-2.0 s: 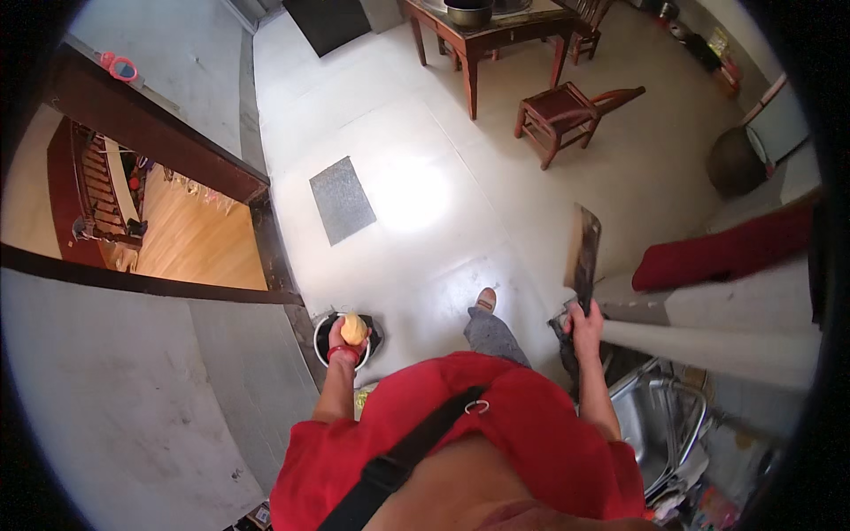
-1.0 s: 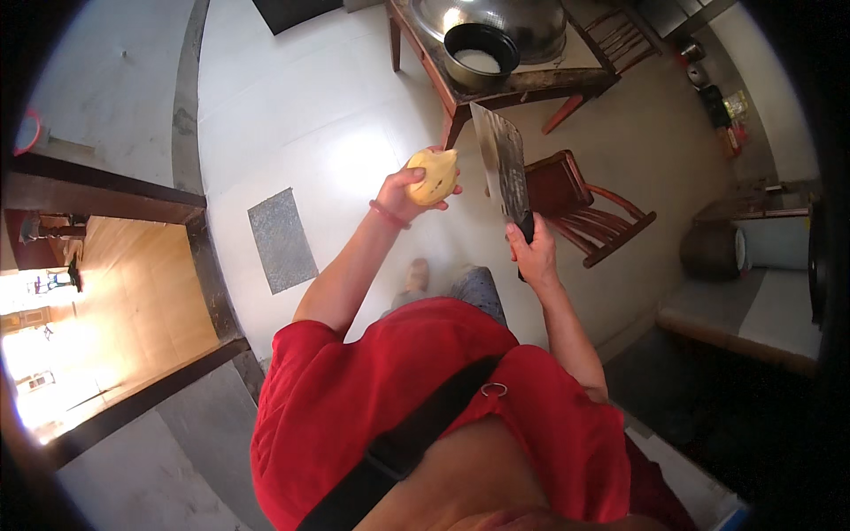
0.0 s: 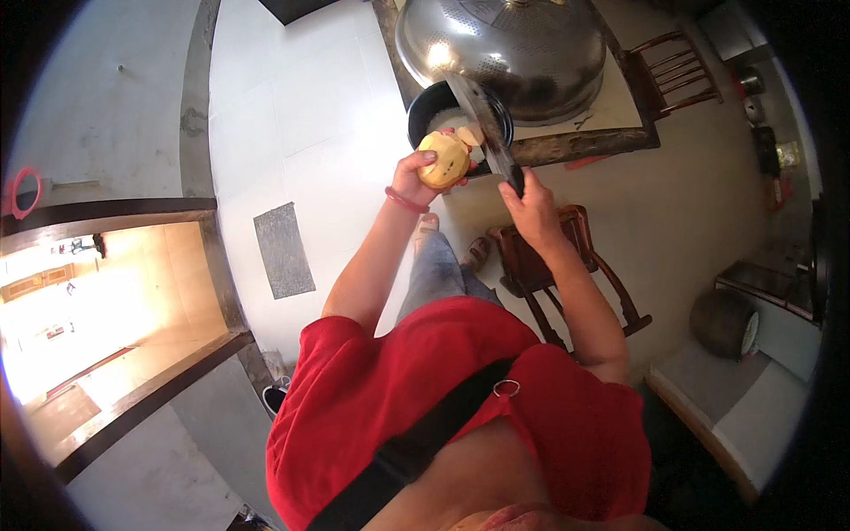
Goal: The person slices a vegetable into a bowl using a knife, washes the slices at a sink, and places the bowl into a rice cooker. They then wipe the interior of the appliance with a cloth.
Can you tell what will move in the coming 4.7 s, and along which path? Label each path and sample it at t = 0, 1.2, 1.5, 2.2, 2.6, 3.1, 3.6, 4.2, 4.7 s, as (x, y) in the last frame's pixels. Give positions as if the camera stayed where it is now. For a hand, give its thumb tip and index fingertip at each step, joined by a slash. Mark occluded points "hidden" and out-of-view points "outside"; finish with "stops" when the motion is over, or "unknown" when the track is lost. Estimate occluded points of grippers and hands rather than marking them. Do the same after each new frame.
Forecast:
cleaver with black handle: (486, 130) (453, 144) (483, 123) (470, 131) (461, 149) (486, 135) (480, 137) (453, 145) (468, 139)
peeled sweet potato: (444, 159) (437, 138) (441, 142) (449, 151) (435, 144) (431, 142) stops
left hand: (432, 157)/(453, 134) (436, 138)/(439, 118) (441, 145)/(448, 127) (458, 156)/(460, 140) (437, 152)/(450, 127) (422, 147)/(440, 119) (416, 127)/(434, 119) (422, 126)/(433, 120) (423, 134)/(432, 119)
right hand: (505, 185)/(513, 179) (489, 193)/(501, 182) (507, 174)/(517, 166) (495, 182)/(509, 175) (506, 193)/(520, 187) (506, 195)/(515, 189) (501, 190)/(514, 189) (484, 200)/(498, 194) (495, 198)/(506, 191)

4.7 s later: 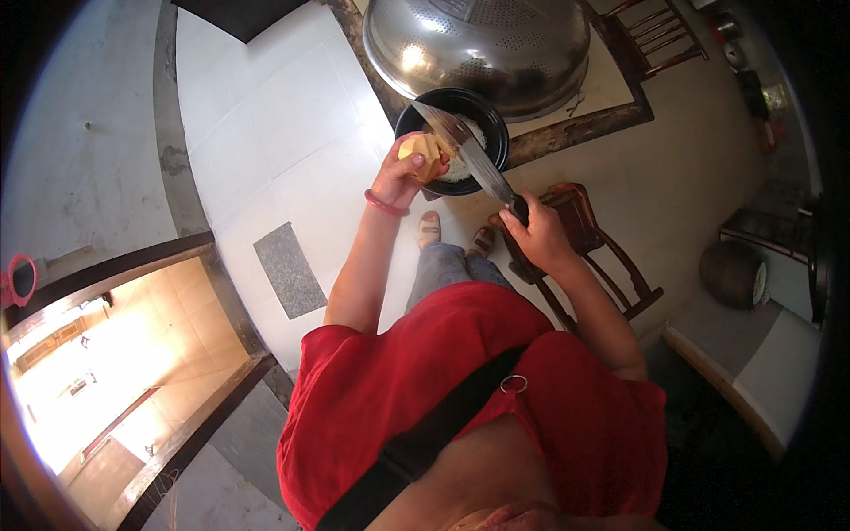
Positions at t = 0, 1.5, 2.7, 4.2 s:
cleaver with black handle: (467, 153) (480, 149) (458, 160) (458, 172)
left hand: (420, 155)/(425, 134) (403, 154)/(422, 132) (420, 173)/(434, 139) (413, 173)/(432, 141)
right hand: (504, 214)/(513, 202) (503, 211)/(512, 206) (491, 225)/(503, 211) (489, 229)/(500, 215)

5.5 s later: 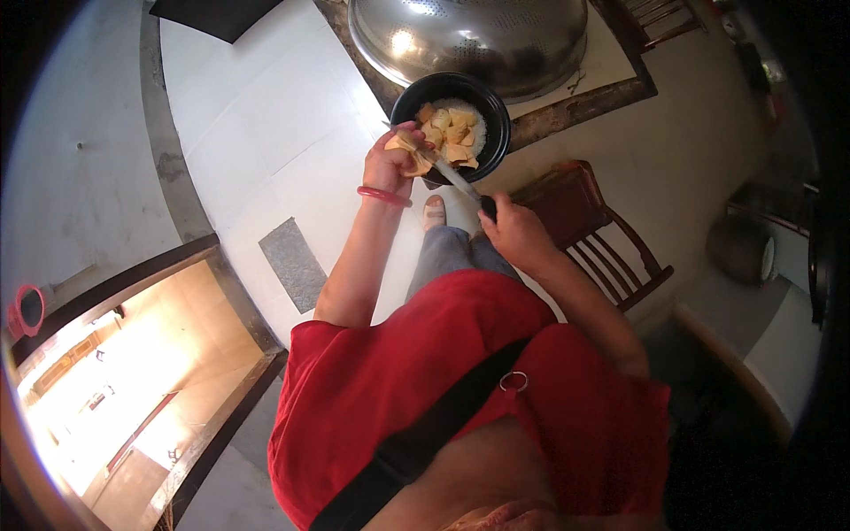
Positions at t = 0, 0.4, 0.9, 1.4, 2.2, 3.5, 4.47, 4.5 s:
cleaver with black handle: (445, 169) (474, 143) (462, 139) (429, 154) (448, 155) (447, 151) (551, 160) (553, 162)
peeled sweet potato: (409, 151) (409, 143) (416, 134) (405, 133) (428, 143) (428, 142) hidden hidden
left hand: (407, 162)/(414, 126) (399, 148)/(416, 124) (424, 152)/(424, 119) (417, 142)/(408, 126) (410, 122)/(420, 115) (412, 114)/(433, 116) (405, 125)/(407, 123) (410, 127)/(412, 126)
right hand: (482, 219)/(494, 207) (502, 196)/(515, 192) (493, 208)/(503, 192) (470, 211)/(483, 198) (475, 208)/(491, 199) (484, 206)/(497, 193) (551, 210)/(552, 212) (553, 212)/(554, 215)

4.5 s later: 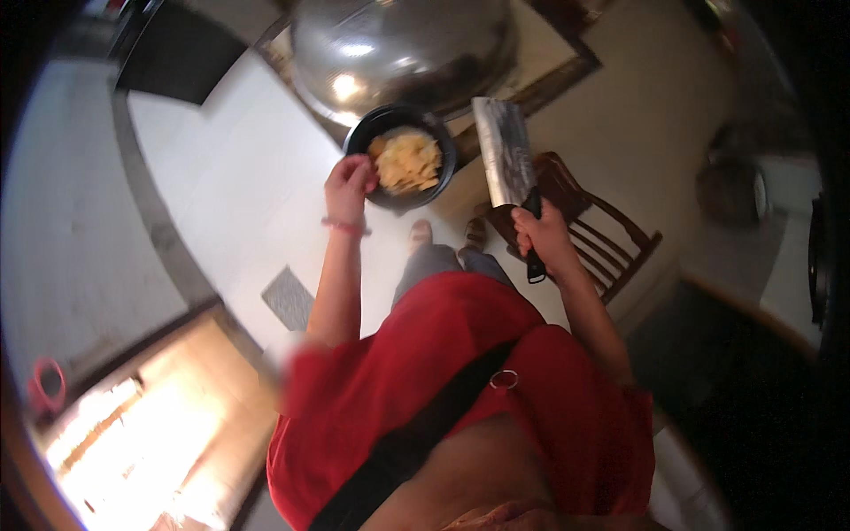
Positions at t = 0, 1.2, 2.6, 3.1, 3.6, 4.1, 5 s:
cleaver with black handle: (506, 163) (428, 483) outside outside outside outside outside
white cloth: hidden hidden (600, 511) (600, 511) (600, 511) (600, 505) outside
left hand: (365, 164)/(367, 162) (439, 390)/(449, 388) (520, 517)/(513, 515) (542, 508)/(532, 511) (549, 510)/(541, 513) (552, 522)/(551, 522) outside
right hand: (516, 212)/(518, 214) (407, 449)/(404, 450) outside/(459, 530) outside (554, 526)/(557, 528) (601, 505)/(609, 503) outside/(584, 527)

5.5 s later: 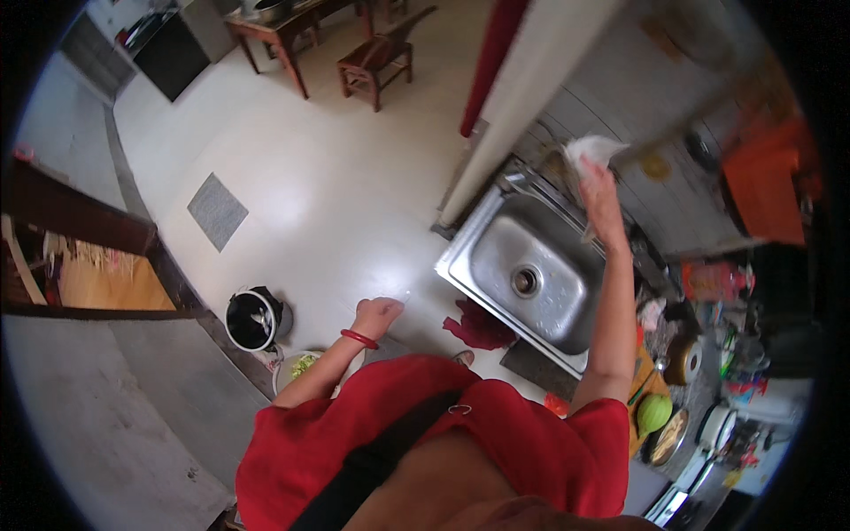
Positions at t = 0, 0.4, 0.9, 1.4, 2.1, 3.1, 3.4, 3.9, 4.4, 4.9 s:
black rice cooker bowl: (270, 8) (270, 8) (270, 8) (270, 8) (270, 8) (296, 37) (299, 77) (341, 123) (447, 210) (536, 279)
white cloth: (591, 162) (574, 189) stops
left hand: (400, 305)/(397, 307) (292, 265)/(290, 263) (251, 167)/(249, 167) (212, 119)/(217, 128) (258, 25)/(260, 32) (283, 42)/(290, 45) (290, 75)/(295, 84) (325, 114)/(333, 120) (413, 195)/(422, 209) (501, 271)/(504, 275)
right hand: (582, 187)/(590, 167) (521, 184)/(533, 175) (362, 118)/(366, 116) (295, 75)/(299, 76) (325, 68)/(329, 72) (253, 142)/(257, 149) (231, 207)/(234, 215) (264, 261)/(269, 268) (356, 359)/(359, 362) (568, 345)/(574, 343)

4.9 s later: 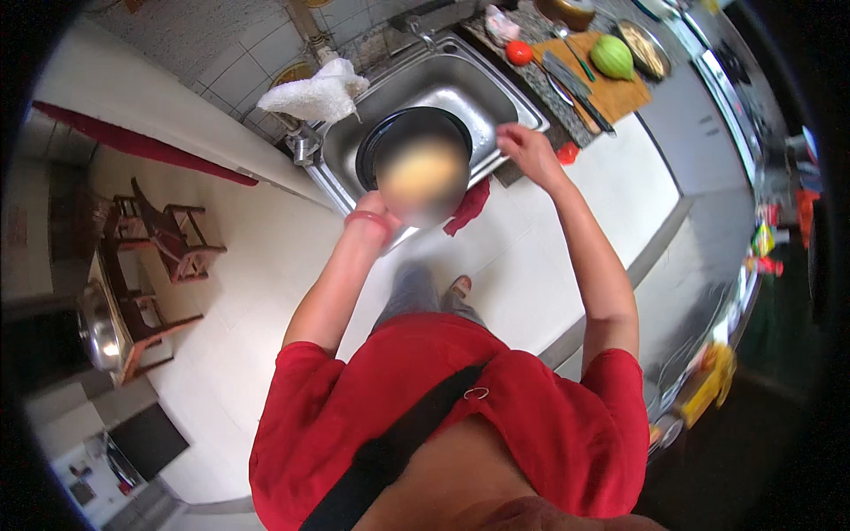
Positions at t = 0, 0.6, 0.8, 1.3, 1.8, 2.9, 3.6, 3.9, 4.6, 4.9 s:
black rice cooker bowl: (413, 161) (434, 99) (439, 89) (449, 83) (459, 81) (456, 88) (460, 85) (459, 85) (455, 89) (466, 106)
left hand: (397, 192)/(404, 186) (430, 133)/(432, 130) (436, 124)/(435, 124) (446, 116)/(448, 117) (458, 117)/(457, 117) (454, 122)/(451, 125) (460, 121)/(458, 118) (457, 118)/(455, 119) (461, 114)/(458, 115) (475, 131)/(461, 132)
right hand: (501, 141)/(501, 132) (434, 36)/(435, 34) (437, 32)/(437, 29) (434, 28)/(433, 30) (433, 29)/(437, 31) (435, 28)/(435, 27) (430, 29)/(439, 28) (429, 28)/(437, 28) (423, 58)/(425, 64) (442, 113)/(444, 111)

